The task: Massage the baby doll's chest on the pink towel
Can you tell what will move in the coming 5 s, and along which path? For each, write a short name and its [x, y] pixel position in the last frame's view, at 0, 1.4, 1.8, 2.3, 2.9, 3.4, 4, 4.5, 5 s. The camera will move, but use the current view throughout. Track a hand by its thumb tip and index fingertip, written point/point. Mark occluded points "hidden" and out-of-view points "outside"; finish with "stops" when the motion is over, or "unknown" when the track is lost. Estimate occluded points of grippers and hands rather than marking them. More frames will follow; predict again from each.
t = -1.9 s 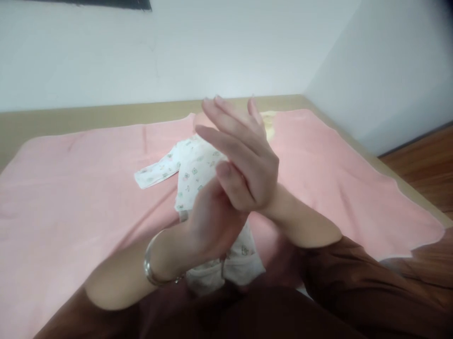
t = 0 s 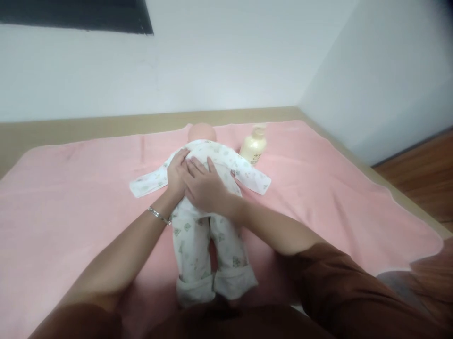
left hand: [187, 160]/[190, 152] [198, 166]/[196, 155] [194, 156]/[196, 149] [198, 163]/[205, 161] [201, 167]/[206, 166] [195, 158]/[197, 158] [196, 158]/[194, 163] [198, 161]/[195, 150] [195, 155]/[195, 150]
right hand: [186, 182]/[178, 166] [204, 159]/[209, 153] [202, 162]/[209, 157] [205, 158]/[213, 156] [206, 156]/[210, 153] [201, 165]/[207, 161] [203, 156]/[211, 156] [204, 155]/[209, 156] [203, 159]/[212, 161]

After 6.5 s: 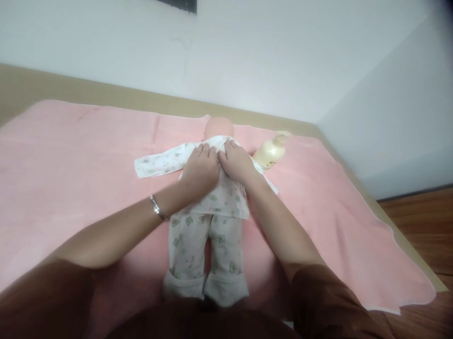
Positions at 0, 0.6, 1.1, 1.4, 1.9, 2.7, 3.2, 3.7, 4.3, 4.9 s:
left hand: [215, 160]/[215, 153] [212, 150]/[212, 151] [214, 158]/[218, 150] [208, 149]/[211, 151] [209, 149]/[211, 147] [208, 147]/[208, 148] [215, 163]/[215, 150] [209, 151]/[210, 146] [208, 147]/[213, 145] [205, 151]/[209, 142]
right hand: [222, 150]/[224, 147] [220, 157]/[218, 153] [221, 151]/[223, 144] [213, 157]/[216, 145] [216, 154]/[219, 140] [212, 163]/[218, 148] [219, 149]/[228, 142] [217, 163]/[217, 151] [214, 157]/[222, 151] [213, 152]/[221, 141]

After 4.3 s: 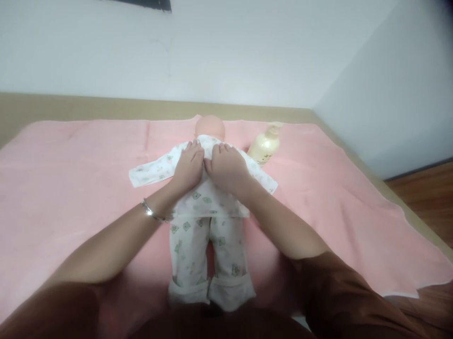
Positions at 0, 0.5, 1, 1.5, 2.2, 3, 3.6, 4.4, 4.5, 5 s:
right hand: [207, 158]/[215, 150] [206, 153]/[213, 140] [213, 145]/[205, 134] [213, 150]/[205, 136] [204, 157]/[196, 147] [223, 135]/[206, 118] [291, 92]/[293, 64] [252, 105]/[247, 124] [251, 108]/[250, 126] [259, 123]/[258, 135]

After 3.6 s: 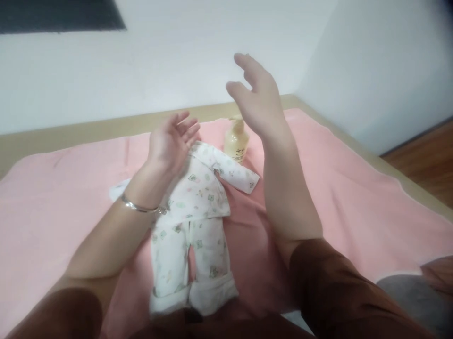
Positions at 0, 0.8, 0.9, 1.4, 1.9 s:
left hand: [174, 114]/[186, 113] [191, 111]/[210, 118] [188, 115]/[210, 123] [44, 97]/[96, 78] outside/[53, 92]
right hand: [233, 87]/[232, 58] [207, 106]/[214, 124] [209, 109]/[217, 126] [223, 122]/[225, 133] [221, 124]/[225, 134]

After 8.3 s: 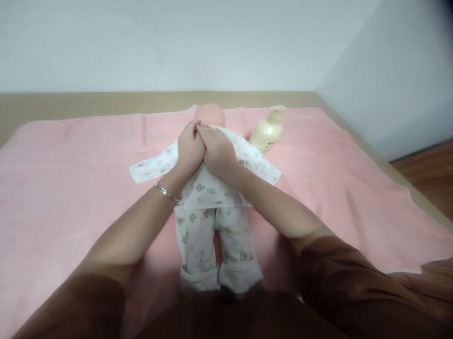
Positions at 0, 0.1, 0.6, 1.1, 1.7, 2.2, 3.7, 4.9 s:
left hand: [201, 128]/[205, 126] [200, 133]/[204, 129] [196, 143]/[205, 135] unknown
right hand: [206, 140]/[194, 127] [205, 142]/[193, 131] [201, 145]/[192, 142] [191, 157]/[182, 148] [201, 157]/[193, 142] [199, 164]/[194, 145] [207, 142]/[203, 130] [214, 140]/[213, 136]

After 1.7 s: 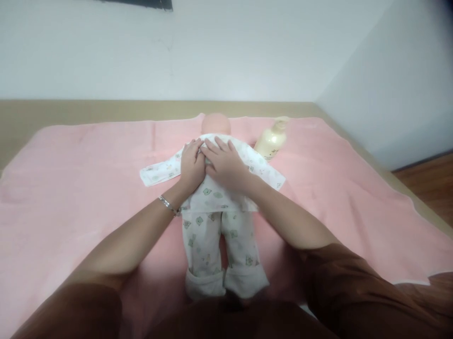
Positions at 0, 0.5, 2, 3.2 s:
left hand: [201, 153]/[208, 143] [201, 154]/[207, 144] [199, 154]/[205, 142] [219, 165]/[218, 149]
right hand: [209, 162]/[201, 148] [206, 168]/[202, 151] [214, 148]/[211, 137] [221, 147]/[220, 142]

